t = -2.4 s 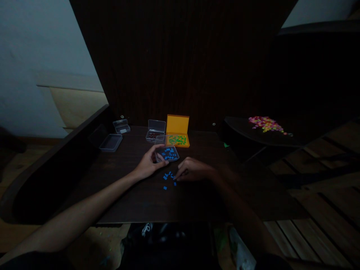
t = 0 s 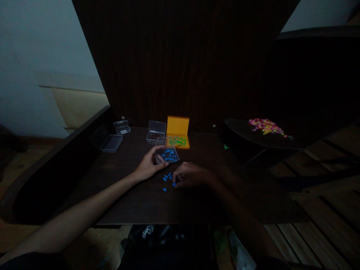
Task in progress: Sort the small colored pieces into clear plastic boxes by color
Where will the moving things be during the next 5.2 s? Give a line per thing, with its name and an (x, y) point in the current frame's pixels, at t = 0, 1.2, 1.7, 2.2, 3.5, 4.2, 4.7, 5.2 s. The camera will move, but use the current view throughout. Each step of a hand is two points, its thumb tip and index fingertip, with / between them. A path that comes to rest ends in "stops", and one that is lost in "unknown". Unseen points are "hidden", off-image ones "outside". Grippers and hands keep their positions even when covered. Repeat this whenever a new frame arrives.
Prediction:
clear plastic box of blue pieces: (168, 155) (171, 167) (170, 162) (169, 157) (173, 166) (167, 155) stops
left hand: (169, 164)/(165, 148) (175, 179)/(175, 158) (172, 173)/(171, 155) (170, 167)/(167, 151) (174, 177)/(174, 157) (169, 165)/(165, 149) stops
right hand: (177, 188)/(174, 185) (169, 172)/(168, 168) (178, 169)/(178, 169) (180, 179)/(178, 179) (177, 166)/(175, 165) (177, 179)/(174, 179) (176, 179)/(171, 176) (176, 179)/(168, 176)

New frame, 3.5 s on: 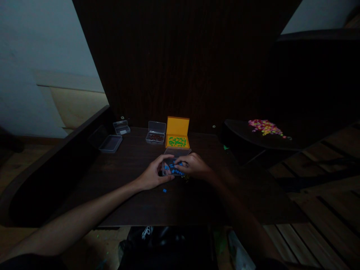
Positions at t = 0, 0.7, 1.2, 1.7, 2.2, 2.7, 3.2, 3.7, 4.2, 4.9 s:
clear plastic box of blue pieces: (173, 167) (167, 156) stops
left hand: (174, 178)/(174, 158) (169, 166)/(165, 149) stops
right hand: (177, 167)/(175, 166) (177, 180)/(174, 180) (176, 180)/(171, 177) (176, 180)/(168, 176) (175, 181)/(167, 178) (176, 183)/(167, 178) (176, 183)/(167, 176) (177, 181)/(168, 175) stops

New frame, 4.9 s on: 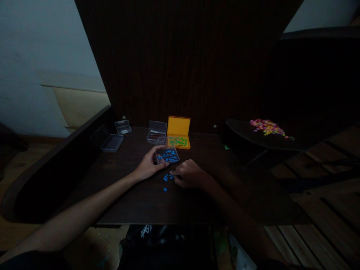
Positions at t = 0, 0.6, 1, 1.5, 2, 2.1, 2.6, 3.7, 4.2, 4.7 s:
clear plastic box of blue pieces: (168, 155) (167, 155) (167, 155) (167, 155) (167, 155) (167, 155) (167, 155) (171, 161) (173, 168) (173, 168)
small blue piece: hidden (172, 167) (172, 167) (172, 167) (176, 175) (177, 175) (176, 172) (177, 166) hidden hidden
left hand: (169, 164)/(166, 148) (169, 164)/(165, 148) (169, 164)/(165, 148) (169, 163)/(164, 147) (169, 163)/(164, 148) (169, 163)/(165, 148) (169, 163)/(165, 148) (173, 171)/(171, 153) (177, 179)/(177, 160) (178, 180)/(177, 159)
right hand: (176, 180)/(171, 174) (176, 180)/(171, 173) (177, 175)/(172, 166) (180, 177)/(174, 172) (179, 176)/(175, 174) (179, 175)/(176, 174) (178, 173)/(176, 174) (180, 168)/(177, 164) (172, 170)/(172, 165) (173, 172)/(171, 166)

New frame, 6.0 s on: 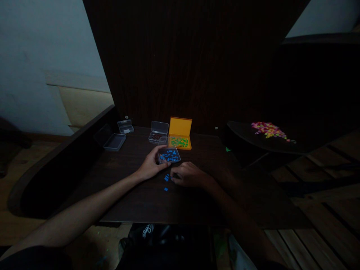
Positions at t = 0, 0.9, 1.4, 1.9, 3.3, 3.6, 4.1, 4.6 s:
right hand: (174, 180)/(173, 178) (173, 181)/(172, 179) (166, 190)/(167, 183) (166, 184)/(166, 178) (171, 185)/(169, 179) stops

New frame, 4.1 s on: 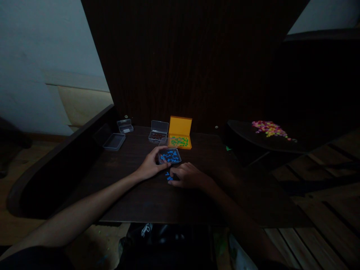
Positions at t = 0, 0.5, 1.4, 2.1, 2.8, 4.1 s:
bunch of small blue pieces: (169, 178) (169, 179) (168, 178) (168, 178) (168, 177) (173, 171)
right hand: (171, 183)/(172, 177) (170, 183)/(173, 178) (171, 182)/(172, 180) (168, 181)/(169, 178) (169, 181)/(169, 177) (174, 173)/(173, 172)

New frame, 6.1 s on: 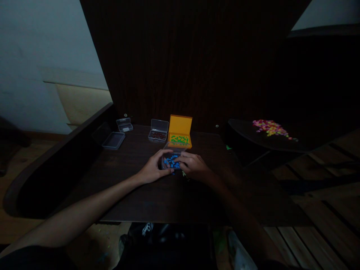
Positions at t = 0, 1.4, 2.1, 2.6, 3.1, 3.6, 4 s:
clear plastic box of blue pieces: (172, 160) (168, 154) stops
left hand: (173, 171)/(173, 153) (170, 162)/(167, 147) stops
right hand: (180, 163)/(174, 163) (177, 173)/(173, 171) (173, 176)/(170, 173) (175, 175)/(172, 173) (175, 173)/(174, 173) stops

